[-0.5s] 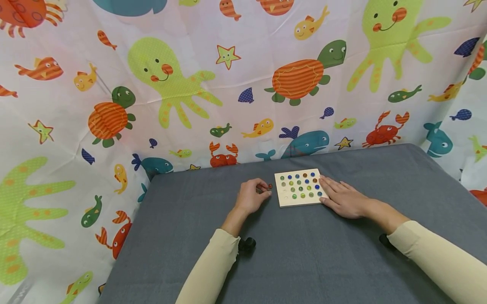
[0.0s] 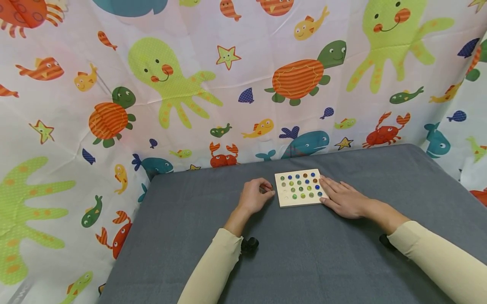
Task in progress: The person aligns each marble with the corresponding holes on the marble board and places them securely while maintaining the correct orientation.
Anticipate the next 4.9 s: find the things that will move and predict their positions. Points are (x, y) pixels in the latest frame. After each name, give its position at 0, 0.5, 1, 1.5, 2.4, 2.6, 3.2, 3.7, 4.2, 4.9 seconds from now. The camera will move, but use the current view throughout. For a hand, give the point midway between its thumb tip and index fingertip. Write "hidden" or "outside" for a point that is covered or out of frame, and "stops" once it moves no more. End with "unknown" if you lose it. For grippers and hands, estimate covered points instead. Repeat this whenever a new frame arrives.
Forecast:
dark red marble: (269, 189) (275, 187) (279, 187) (284, 188) stops
left hand: (276, 189) (280, 188) (284, 188) (288, 189) (288, 189) (288, 189) (282, 189) (273, 188) stops

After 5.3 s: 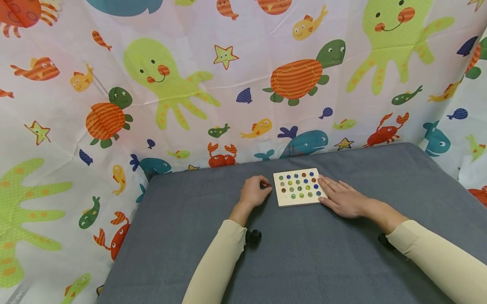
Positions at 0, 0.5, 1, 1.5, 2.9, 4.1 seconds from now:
dark red marble: (267, 185) (267, 187) (265, 188) (263, 188) (269, 193) (283, 196)
left hand: (273, 185) (273, 187) (270, 188) (268, 188) (275, 193) (287, 196)

